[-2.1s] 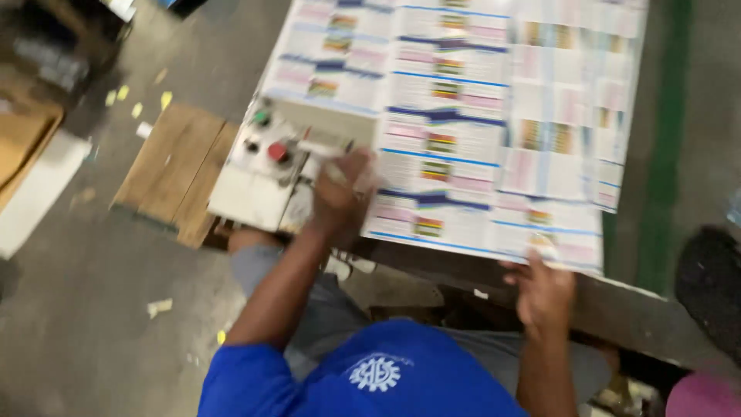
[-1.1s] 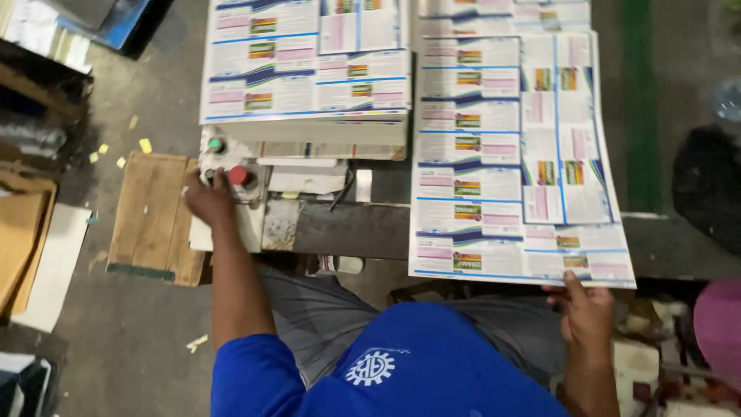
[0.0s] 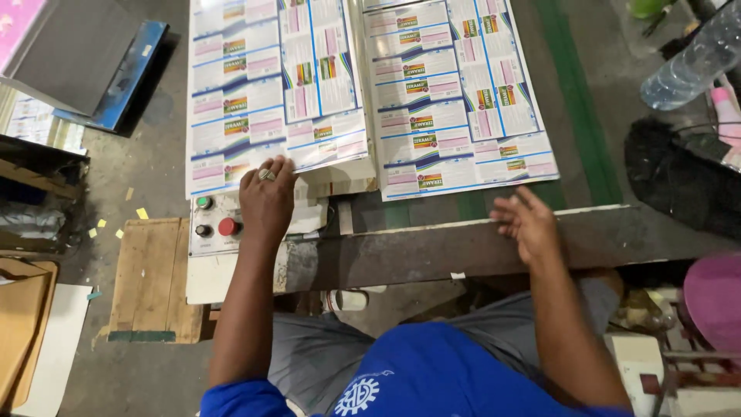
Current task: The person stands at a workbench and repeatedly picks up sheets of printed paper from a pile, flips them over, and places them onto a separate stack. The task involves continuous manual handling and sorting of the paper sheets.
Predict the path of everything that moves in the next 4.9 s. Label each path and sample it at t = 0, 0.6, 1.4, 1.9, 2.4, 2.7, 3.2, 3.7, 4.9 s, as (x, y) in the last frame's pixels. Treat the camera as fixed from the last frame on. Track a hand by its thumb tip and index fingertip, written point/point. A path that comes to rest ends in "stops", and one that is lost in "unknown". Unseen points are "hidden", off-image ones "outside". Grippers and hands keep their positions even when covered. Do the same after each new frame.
printed label sheet: (276, 75) (277, 95) (481, 140) (474, 139) (494, 50) (494, 50) (494, 50) hidden hidden
printed label sheet: hidden (343, 155) (297, 108) (303, 98) (318, 98) (377, 127) (479, 148) (478, 160) (474, 38)
printed label sheet: hidden hidden hidden hidden (292, 70) (292, 70) (292, 70) (306, 98) (399, 126)
left hand: (294, 175)/(288, 160) (310, 184)/(309, 180) (291, 209)/(297, 180) (285, 198)/(279, 173) (303, 221)/(306, 194) (385, 234)/(391, 207) (330, 175)/(296, 137) (296, 174)/(290, 161) (407, 230)/(399, 203)
right hand: (515, 200)/(519, 186) (402, 209)/(401, 219) (563, 245)/(564, 234) (523, 223)/(518, 217) (502, 176)/(501, 164) (458, 204)/(449, 193) (552, 241)/(550, 234) (539, 258)/(535, 250) (461, 206)/(455, 199)

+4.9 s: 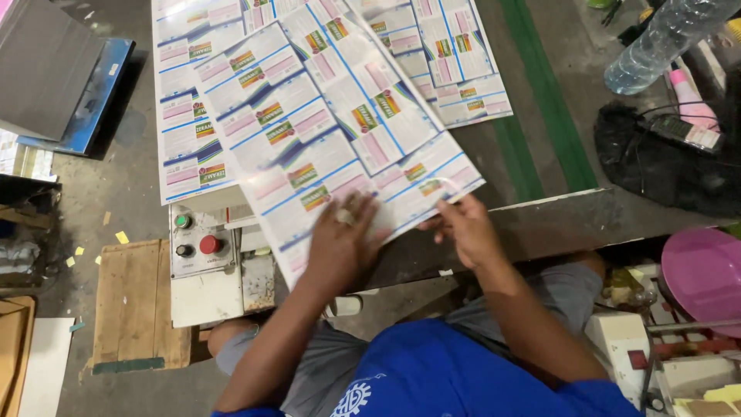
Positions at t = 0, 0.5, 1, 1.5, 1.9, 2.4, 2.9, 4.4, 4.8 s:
printed label sheet: (330, 133) (435, 150) (440, 150) (424, 72) (424, 72) (424, 72) (424, 72) hidden hidden
printed label sheet: (191, 81) (191, 81) (253, 109) (260, 115) (325, 140) (419, 149) (457, 160) (403, 26) (403, 26)
printed label sheet: hidden hidden hidden hidden (197, 60) (197, 60) (233, 104) (380, 157) (456, 156)
printed label sheet: hidden hidden hidden hidden hidden hidden hidden (222, 90) (239, 97)
left hand: (385, 231)/(374, 204) (288, 190)/(256, 158) (266, 185)/(264, 179) (293, 207)/(291, 192) (388, 237)/(383, 214) (291, 184)/(253, 153) (248, 176)/(246, 165) (299, 186)/(290, 167) (266, 181)/(258, 161)
right hand: (438, 202)/(432, 196) (538, 239)/(534, 231) (531, 243)/(527, 236) (494, 192)/(497, 179) (426, 215)/(419, 207) (530, 236)/(525, 221) (544, 254)/(541, 243) (492, 223)/(487, 215) (545, 252)/(539, 244)

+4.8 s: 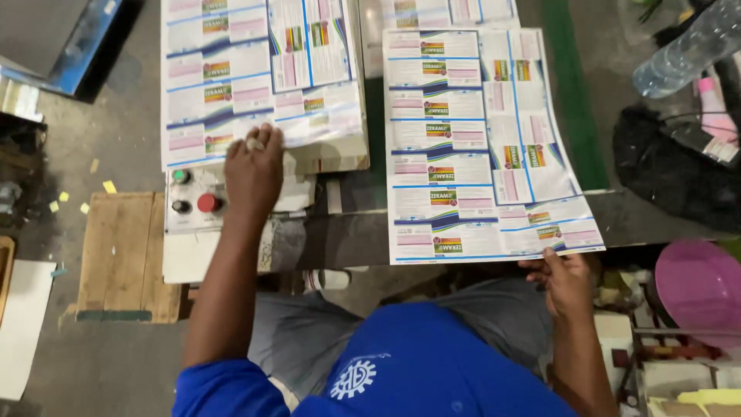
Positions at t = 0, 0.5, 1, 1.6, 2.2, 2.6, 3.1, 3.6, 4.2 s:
printed label sheet: (484, 145) (468, 138) (438, 9) (438, 9) (438, 9) (438, 9) hidden hidden hidden
printed label sheet: (261, 58) (278, 89) (293, 94) (403, 134) (490, 167) (469, 150) (461, 96) outside outside
printed label sheet: hidden hidden hidden (229, 36) (269, 61) (272, 85) (275, 95) (349, 122) (459, 127)
left hand: (280, 150)/(273, 129) (284, 168)/(284, 155) (309, 194)/(314, 173) (302, 160)/(290, 137) (265, 144)/(265, 139) (278, 171)/(273, 165) (279, 181)/(275, 172) (395, 222)/(395, 206) (308, 153)/(269, 110)
right hand: (548, 250)/(543, 241) (527, 238)/(522, 233) (500, 210)/(503, 197) (501, 218)/(499, 209) (563, 273)/(560, 262) (532, 252)/(529, 246) (517, 184)/(514, 177) (437, 204)/(428, 195) (549, 227)/(552, 214)

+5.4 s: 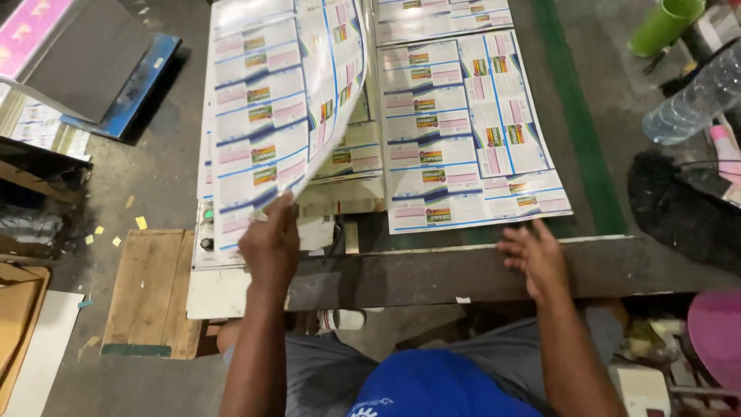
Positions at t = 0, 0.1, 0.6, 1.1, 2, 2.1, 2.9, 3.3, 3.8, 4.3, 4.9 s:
printed label sheet: (295, 110) (291, 122) (413, 146) (505, 188) (478, 140) (478, 140) (478, 140) (478, 140) hidden hidden hidden
printed label sheet: hidden hidden (268, 82) (297, 107) (306, 134) (307, 141) (472, 182) (491, 202) (491, 165) (459, 103) (459, 103)
printed label sheet: hidden hidden hidden hidden hidden hidden (287, 87) (303, 108) (310, 129) (301, 109) (421, 172)
left hand: (291, 208)/(290, 197) (309, 222)/(309, 204) (398, 232)/(394, 205) (290, 198)/(284, 181) (307, 222)/(305, 206) (317, 230)/(321, 212) (327, 193)/(296, 157) (291, 184)/(293, 178) (305, 203)/(306, 191) (314, 222)/(317, 199) (340, 203)/(336, 184)
right hand: (523, 232)/(532, 217) (507, 246)/(507, 231) (489, 234)/(486, 221) (558, 294)/(556, 284) (527, 248)/(531, 235) (518, 252)/(518, 238) (556, 274)/(552, 263) (563, 306)/(561, 296) (536, 276)/(533, 269) (516, 237)/(514, 223) (518, 246)/(514, 241)

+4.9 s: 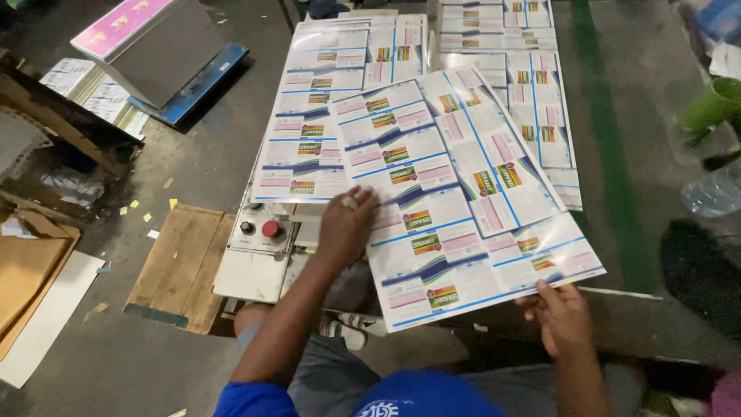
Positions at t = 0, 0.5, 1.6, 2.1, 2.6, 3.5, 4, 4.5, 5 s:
printed label sheet: (457, 197) (537, 217) (526, 144) (526, 144) (526, 144) hidden hidden hidden hidden
printed label sheet: (330, 93) (354, 114) (361, 117) (420, 188) (515, 213) (528, 191) (574, 122) stops
printed label sheet: hidden hidden (392, 192) (392, 192) (352, 138) (377, 146) (425, 158) (476, 186) (544, 215)
printed label sheet: hidden hidden hidden hidden hidden hidden (370, 93) (370, 93) (385, 119)
left hand: (374, 215)/(374, 196) (327, 188)/(332, 179) (325, 196)/(331, 181) (414, 273)/(413, 254) (347, 239)/(347, 208) (337, 209)/(344, 195) (414, 254)/(418, 236) (363, 188)/(353, 161) (325, 191)/(333, 176)
right hand: (542, 286)/(539, 281) (587, 344)/(585, 336) (555, 277)/(552, 265) (498, 275)/(493, 266) (590, 328)/(586, 319) (573, 283)/(570, 277) (480, 273)/(475, 255) (547, 299)/(541, 288) (601, 353)/(596, 343)

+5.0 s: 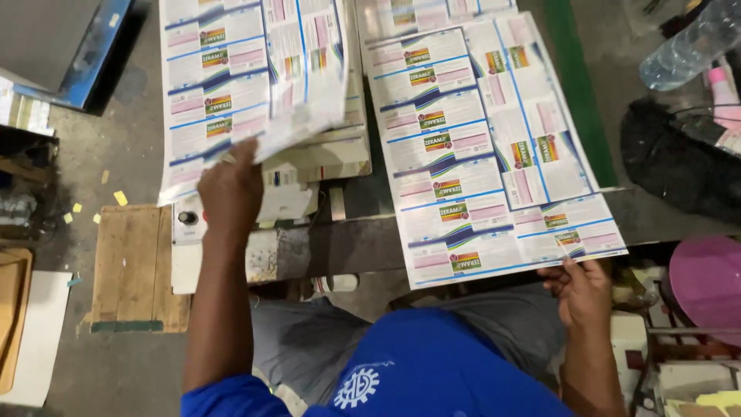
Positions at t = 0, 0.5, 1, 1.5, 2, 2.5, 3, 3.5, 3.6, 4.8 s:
printed label sheet: (486, 151) (471, 137) (481, 63) (481, 63) (481, 63) (481, 63) hidden hidden hidden hidden
printed label sheet: (257, 75) (275, 105) (284, 105) (389, 135) (478, 163) (477, 149) (491, 50) (491, 50) (491, 50) hidden
printed label sheet: hidden hidden hidden (218, 44) (265, 60) (278, 88) (282, 95) (360, 128) (382, 128) (473, 138)
printed label sheet: hidden hidden hidden hidden hidden hidden hidden (212, 51) (212, 51) (275, 95)
left hand: (250, 162)/(253, 142) (280, 189)/(277, 167) (300, 212)/(311, 182) (364, 191)/(352, 166) (290, 164)/(284, 141) (286, 176)/(287, 161) (297, 185)/(300, 167) (406, 220)/(397, 189) (353, 183)/(344, 154) (297, 181)/(293, 172)
right hand: (567, 259)/(562, 249) (532, 236)/(529, 229) (509, 206)/(512, 190) (485, 210)/(482, 199) (558, 251)/(556, 244) (543, 244)/(541, 239) (526, 199)/(523, 191) (457, 202)/(450, 197) (483, 210)/(478, 202) (534, 231)/(529, 224)

